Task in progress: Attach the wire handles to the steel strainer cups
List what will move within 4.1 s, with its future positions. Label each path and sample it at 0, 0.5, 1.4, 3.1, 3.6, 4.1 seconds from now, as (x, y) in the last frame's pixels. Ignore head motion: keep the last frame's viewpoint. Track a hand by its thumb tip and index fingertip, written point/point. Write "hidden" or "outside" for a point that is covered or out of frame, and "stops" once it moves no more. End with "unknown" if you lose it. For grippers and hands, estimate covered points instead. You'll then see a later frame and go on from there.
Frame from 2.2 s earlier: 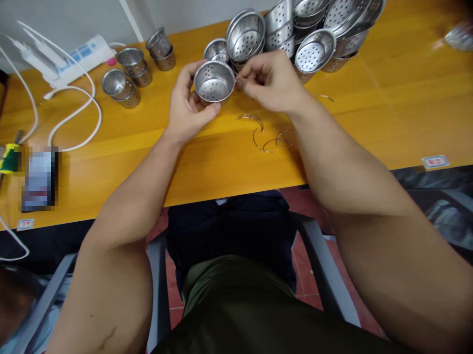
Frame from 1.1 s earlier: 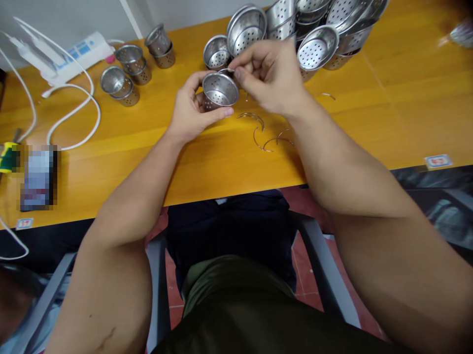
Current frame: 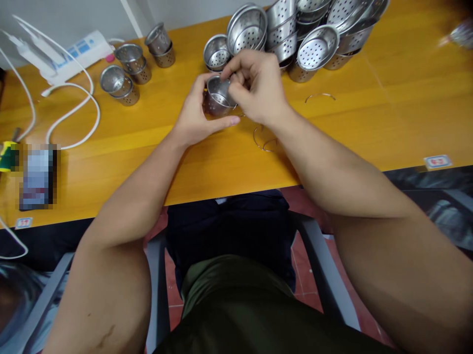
perforated steel strainer cup: (220, 96) (213, 97) (211, 94) (269, 76) stops
perforated steel strainer cup: (115, 81) (115, 81) (115, 81) hidden hidden (146, 51)
perforated steel strainer cup: (129, 95) (129, 95) (129, 95) hidden hidden (162, 85)
curved wire handle: (224, 84) (218, 96) (216, 94) hidden hidden hidden
left hand: (239, 118)/(224, 82) (231, 113)/(218, 95) (229, 113)/(216, 88) unknown
right hand: (228, 90)/(221, 84) (224, 103)/(227, 99) (216, 100)/(222, 94) (258, 115)/(255, 116) (246, 129)/(252, 120) (245, 126)/(249, 116)

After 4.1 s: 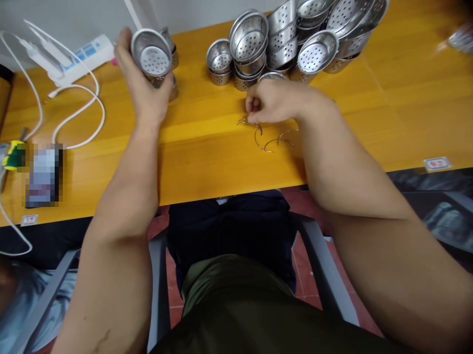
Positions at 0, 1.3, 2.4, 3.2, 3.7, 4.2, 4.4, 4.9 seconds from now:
perforated steel strainer cup: (152, 54) (216, 86) (222, 90) (227, 98) (220, 97) stops
curved wire handle: (243, 121) (243, 88) (233, 70) (236, 79) (229, 91) (223, 95) (222, 95) (221, 99)
left hand: (170, 87)/(142, 46) (223, 108)/(217, 45) (221, 116)/(216, 78) (223, 136)/(222, 84) (230, 120)/(223, 89) (227, 124)/(220, 90) stops
right hand: (246, 127)/(251, 118) (233, 101)/(241, 94) (230, 75)/(232, 78) (233, 93)/(228, 86) (223, 89)/(225, 93) (223, 100)/(234, 95) (222, 101)/(233, 95) (220, 107)/(231, 99)

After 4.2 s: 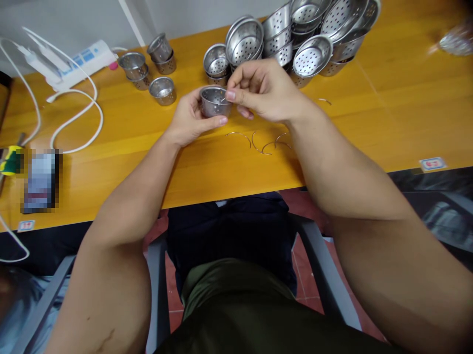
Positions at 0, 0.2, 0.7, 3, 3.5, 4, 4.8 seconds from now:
perforated steel strainer cup: (215, 101) (215, 101) (214, 101) (224, 89) stops
perforated steel strainer cup: (163, 91) (163, 91) (163, 91) (167, 76) (202, 86) (192, 88) (204, 87)
curved wire handle: (238, 133) (238, 133) (238, 133) (237, 133) (232, 129) (236, 99) (241, 75)
left hand: (225, 128)/(217, 94) (225, 128)/(217, 92) (225, 129)/(216, 94) (183, 87)/(153, 61) (221, 105)/(201, 68) (225, 99)/(205, 71) (220, 108)/(201, 68)
right hand: (219, 105)/(231, 99) (219, 105)/(230, 99) (216, 111)/(228, 103) (249, 136)/(248, 135) (233, 137)/(237, 131) (231, 102)/(238, 102) (231, 61)/(243, 71)

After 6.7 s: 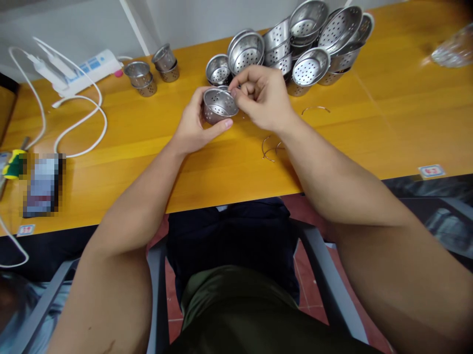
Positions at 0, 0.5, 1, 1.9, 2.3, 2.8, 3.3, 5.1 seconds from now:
perforated steel strainer cup: (220, 105) (220, 105) (220, 107) (211, 105) (211, 105) (210, 104) (202, 97) (199, 92)
curved wire handle: (225, 88) (230, 91) (225, 102) (216, 107) (216, 108) (215, 107) hidden hidden
curved wire handle: (263, 146) (263, 146) (263, 146) (263, 146) (263, 146) (263, 146) (263, 146) (258, 156)
left hand: (225, 132)/(217, 93) (237, 126)/(223, 90) (240, 130)/(220, 94) (230, 120)/(217, 92) (227, 120)/(214, 92) (233, 117)/(216, 90) (215, 107)/(198, 87) (169, 110)/(145, 109)
right hand: (219, 97)/(231, 95) (216, 98)/(229, 92) (214, 105)/(227, 102) (212, 118)/(226, 108) (208, 117)/(228, 108) (210, 115)/(220, 105) (214, 119)/(212, 99) (250, 157)/(252, 148)

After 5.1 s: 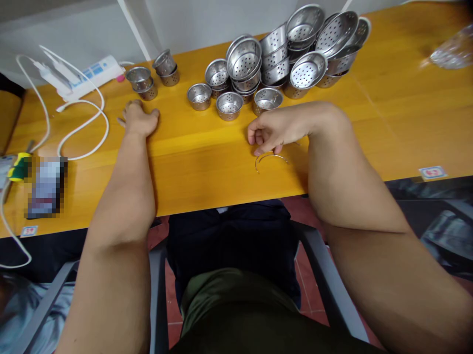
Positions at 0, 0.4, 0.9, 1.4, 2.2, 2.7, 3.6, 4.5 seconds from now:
perforated steel strainer cup: (140, 79) (140, 79) (140, 79) (140, 79) (141, 84) (157, 87) (205, 96) (202, 103)
perforated steel strainer cup: (148, 91) (148, 91) (148, 91) (148, 91) (154, 94) (164, 94) stops
curved wire handle: (256, 159) (251, 160) (236, 154) (216, 132) (223, 123) (224, 124) (238, 80) (224, 87)
left hand: (170, 113)/(147, 113) (173, 111)/(151, 111) (169, 113)/(150, 110) (172, 109)/(146, 108) (144, 95)/(138, 94) unknown
right hand: (250, 160)/(251, 151) (258, 155)/(251, 150) (244, 153)/(240, 148) (229, 138)/(235, 141) (223, 133)/(229, 132) (216, 125)/(225, 123) (232, 77)/(233, 80) (221, 93)/(231, 89)

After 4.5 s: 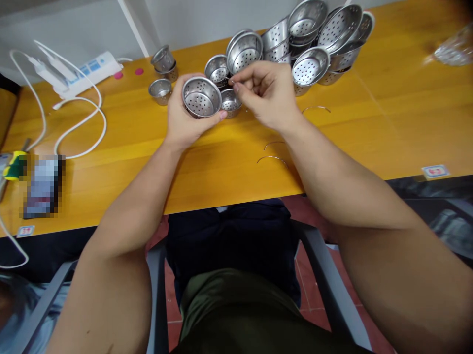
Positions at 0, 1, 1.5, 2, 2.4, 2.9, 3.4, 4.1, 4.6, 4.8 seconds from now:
perforated steel strainer cup: (201, 98) (213, 102) (217, 105) (214, 104) (214, 105) (213, 106) (214, 107) (218, 110) stops
curved wire handle: (225, 82) (226, 84) (229, 90) (225, 99) (221, 105) (216, 107) (216, 110) stops
left hand: (224, 115)/(200, 80) (230, 118)/(211, 84) (235, 127)/(215, 86) (226, 136)/(215, 90) (228, 133)/(216, 93) (234, 127)/(219, 87) (233, 126)/(217, 88) (228, 129)/(222, 93) (229, 131)/(219, 97) (229, 131)/(218, 97)
right hand: (221, 88)/(231, 85) (220, 86)/(226, 87) (219, 96)/(227, 93) (216, 102)/(221, 103) (219, 112)/(228, 110) (218, 121)/(227, 117) (214, 129)/(229, 117) (220, 133)/(231, 124) (216, 135)/(225, 126) (217, 130)/(225, 127)

